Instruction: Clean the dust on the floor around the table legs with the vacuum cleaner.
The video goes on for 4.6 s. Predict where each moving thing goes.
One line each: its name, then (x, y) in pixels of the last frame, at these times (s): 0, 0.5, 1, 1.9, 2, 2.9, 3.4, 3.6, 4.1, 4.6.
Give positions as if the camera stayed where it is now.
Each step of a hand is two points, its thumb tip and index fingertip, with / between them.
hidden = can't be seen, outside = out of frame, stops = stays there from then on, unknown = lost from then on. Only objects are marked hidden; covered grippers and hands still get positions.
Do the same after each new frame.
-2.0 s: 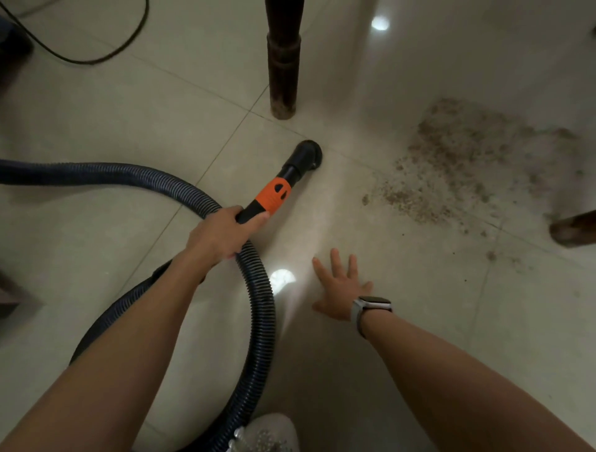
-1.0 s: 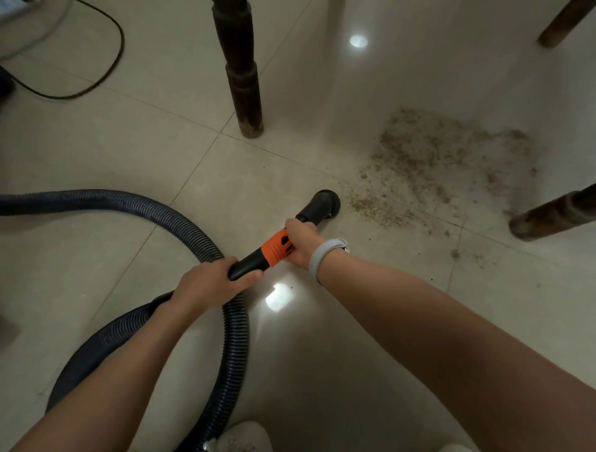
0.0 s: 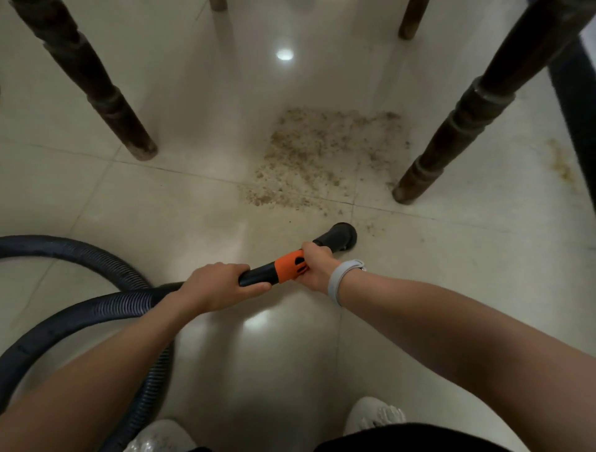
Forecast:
black vacuum hose with orange-collared handle and brush nozzle: (291, 266) (365, 265) (386, 262) (338, 287) (347, 299) (306, 316) (307, 278) (296, 264) (277, 257) (272, 254)
left hand: (269, 281)/(249, 283) (343, 278)/(321, 271) (353, 282)/(334, 272) (317, 304)/(298, 304) (324, 314)/(304, 312) (291, 327)/(264, 324) (293, 291)/(272, 302) (285, 277)/(266, 290) (267, 273)/(246, 290) (262, 271)/(239, 288)
right hand: (302, 251)/(299, 255) (374, 251)/(372, 252) (392, 242)/(389, 249) (348, 264)/(351, 275) (358, 278)/(359, 292) (327, 297)/(324, 309) (325, 254)/(324, 263) (311, 238)/(313, 247) (288, 231)/(294, 237) (283, 226)/(291, 233)

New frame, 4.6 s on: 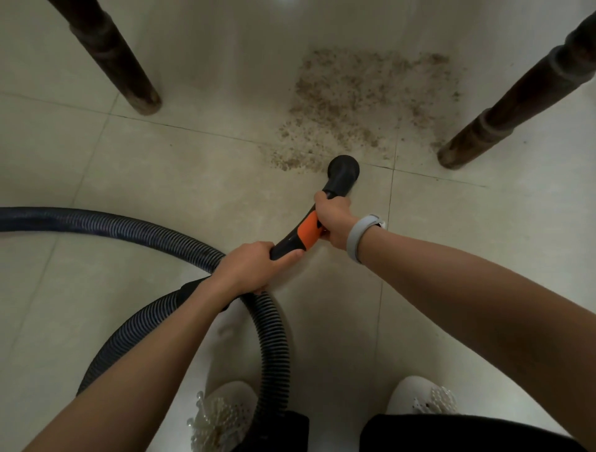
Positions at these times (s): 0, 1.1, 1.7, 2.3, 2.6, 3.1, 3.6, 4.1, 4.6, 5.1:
black vacuum hose with orange-collared handle and brush nozzle: (309, 229) (275, 234) (243, 224) (197, 209) (147, 200) (141, 155) (177, 177) (202, 193) (238, 194) (269, 201)
left hand: (303, 251)/(276, 268) (267, 256)/(245, 273) (231, 247)/(214, 274) (183, 232)/(174, 260) (138, 228)/(138, 256) (139, 177)/(142, 212) (164, 200)/(159, 232) (185, 214)/(176, 247) (226, 219)/(211, 242) (257, 232)/(237, 240)
right hand: (318, 196)/(326, 204) (282, 196)/(299, 201) (244, 192)/(251, 201) (192, 183)/(196, 193) (176, 188)/(183, 196) (270, 243)/(248, 212) (279, 229)/(268, 209) (281, 220)/(279, 203) (257, 180)/(255, 188) (270, 175)/(274, 183)

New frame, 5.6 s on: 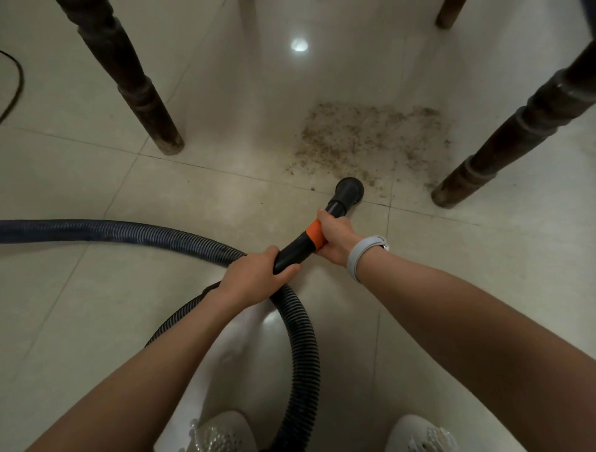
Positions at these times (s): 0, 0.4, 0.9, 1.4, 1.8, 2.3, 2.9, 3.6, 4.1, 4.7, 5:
black vacuum hose with orange-collared handle and brush nozzle: (316, 235) (355, 239) (294, 226) (307, 232) (391, 247) (386, 239) (298, 258) (273, 274) (296, 291) (207, 258) (201, 262)
left hand: (298, 263)/(278, 263) (337, 267)/(314, 263) (281, 258)/(257, 266) (294, 262)/(274, 269) (371, 272)/(348, 270) (353, 275)/(328, 273) (287, 276)/(270, 298) (274, 288)/(247, 316) (292, 298)/(259, 323) (206, 271)/(190, 304) (200, 273)/(184, 307)
right hand: (317, 212)/(319, 221) (356, 219)/(358, 226) (290, 207)/(294, 213) (306, 212)/(308, 218) (391, 229)/(393, 234) (388, 218)/(387, 227) (306, 233)/(304, 243) (281, 246)/(280, 258) (316, 267)/(310, 280) (205, 231)/(212, 244) (202, 237)/(207, 248)

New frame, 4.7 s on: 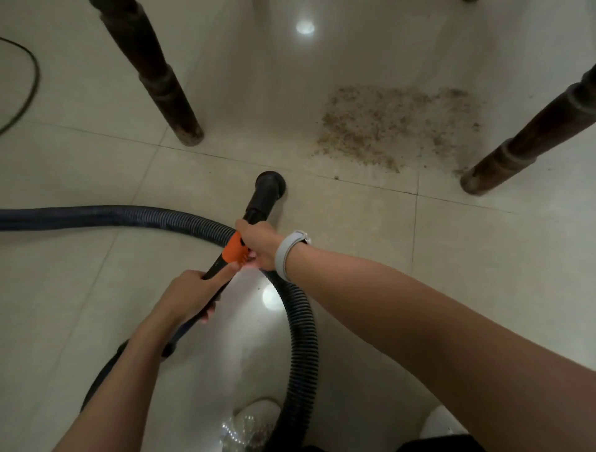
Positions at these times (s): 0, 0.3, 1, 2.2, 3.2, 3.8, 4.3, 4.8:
black vacuum hose with orange-collared handle and brush nozzle: (237, 251) (230, 254) (263, 275) (167, 351) (162, 264) (104, 279) (114, 278) (153, 229)
left hand: (237, 263)/(222, 296) (231, 265)/(216, 299) (257, 290)/(238, 312) (167, 356)/(161, 376) (167, 265)/(144, 295) (110, 275)/(82, 305) (123, 280)/(96, 303) (161, 234)/(130, 246)
right hand: (233, 223)/(239, 236) (230, 229)/(235, 240) (263, 248)/(270, 260) (285, 231)/(300, 221) (261, 271)/(273, 238) (247, 285)/(247, 272) (259, 274)/(251, 255) (224, 315)/(219, 291)

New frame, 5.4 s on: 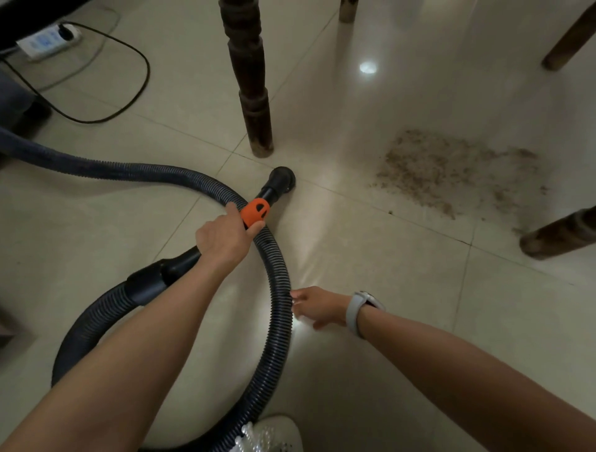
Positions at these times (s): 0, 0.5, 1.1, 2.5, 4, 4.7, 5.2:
black vacuum hose with orange-collared handle and brush nozzle: (254, 212) (333, 242) (451, 242) (470, 231) (352, 188) (339, 187) (370, 195)
left hand: (261, 219)/(234, 218) (333, 254)/(316, 241) (420, 256)/(393, 243) (438, 244)/(409, 232) (327, 207)/(303, 220) (317, 204)/(299, 227) (349, 209)/(328, 230)
right hand: (293, 306)/(289, 294) (346, 216)/(340, 228) (455, 227)/(452, 231) (455, 220)/(458, 228) (337, 183)/(341, 189) (324, 179)/(330, 185) (354, 187)/(357, 194)

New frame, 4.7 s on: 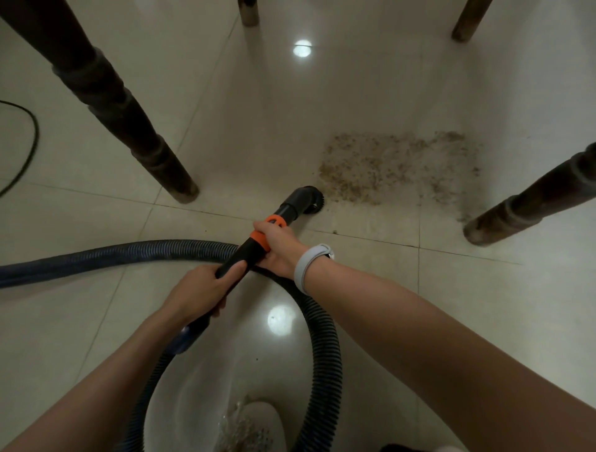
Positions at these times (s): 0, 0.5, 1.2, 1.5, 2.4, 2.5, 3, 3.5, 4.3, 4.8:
black vacuum hose with orange-collared handle and brush nozzle: (267, 232) (302, 232) (356, 230) (394, 237) (443, 222) (439, 221) (348, 218) (257, 214) (283, 204) (285, 202)
left hand: (245, 261)/(232, 290) (280, 259)/(266, 284) (334, 253)/(315, 275) (369, 258)/(347, 276) (421, 244)/(395, 258) (417, 245)/(390, 260) (329, 248)/(313, 270) (245, 246)/(240, 278) (272, 234)/(265, 269) (278, 232)/(270, 261)
right hand: (249, 227)/(259, 229) (283, 227)/(291, 230) (339, 223)/(344, 227) (376, 230)/(386, 235) (424, 215)/(432, 220) (420, 216)/(427, 220) (330, 215)/(333, 219) (241, 212)/(247, 216) (269, 204)/(270, 213) (272, 202)/(273, 209)

